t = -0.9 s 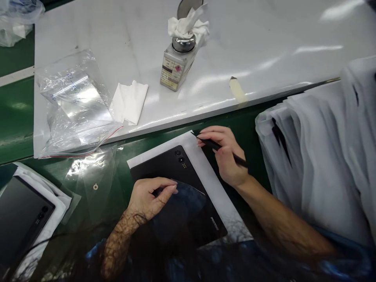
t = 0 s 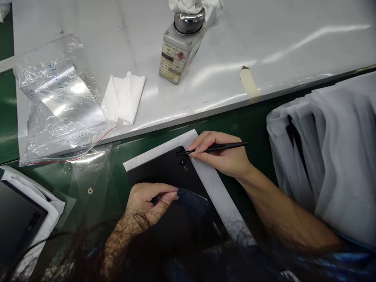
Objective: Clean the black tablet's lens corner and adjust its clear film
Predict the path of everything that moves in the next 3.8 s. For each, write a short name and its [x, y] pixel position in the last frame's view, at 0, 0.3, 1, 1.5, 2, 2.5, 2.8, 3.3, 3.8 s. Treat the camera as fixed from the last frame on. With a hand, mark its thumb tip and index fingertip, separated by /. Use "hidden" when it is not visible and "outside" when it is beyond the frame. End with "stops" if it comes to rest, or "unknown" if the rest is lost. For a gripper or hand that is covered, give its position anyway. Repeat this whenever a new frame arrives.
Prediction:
black tweezers: [215, 148] [217, 146] [216, 144] [215, 144] [215, 144] [215, 145] [222, 147] [223, 152] [248, 138]
right hand: [188, 155]/[196, 156] [188, 156]/[200, 154] [186, 154]/[199, 150] [185, 158]/[199, 150] [184, 158]/[199, 150] [184, 155]/[198, 151] [198, 146]/[191, 146] [226, 149]/[200, 142] [216, 136]/[223, 136]

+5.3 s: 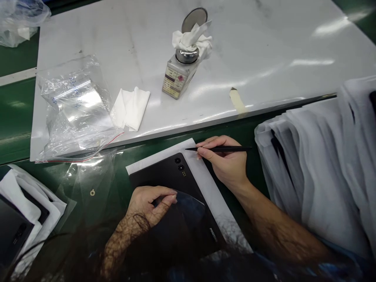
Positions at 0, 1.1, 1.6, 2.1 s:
black tweezers: [219, 149] [205, 143] [206, 143] [202, 166]
right hand: [194, 148]/[204, 149] [180, 152]/[192, 149] [183, 150]/[192, 147] [193, 162]/[177, 166]

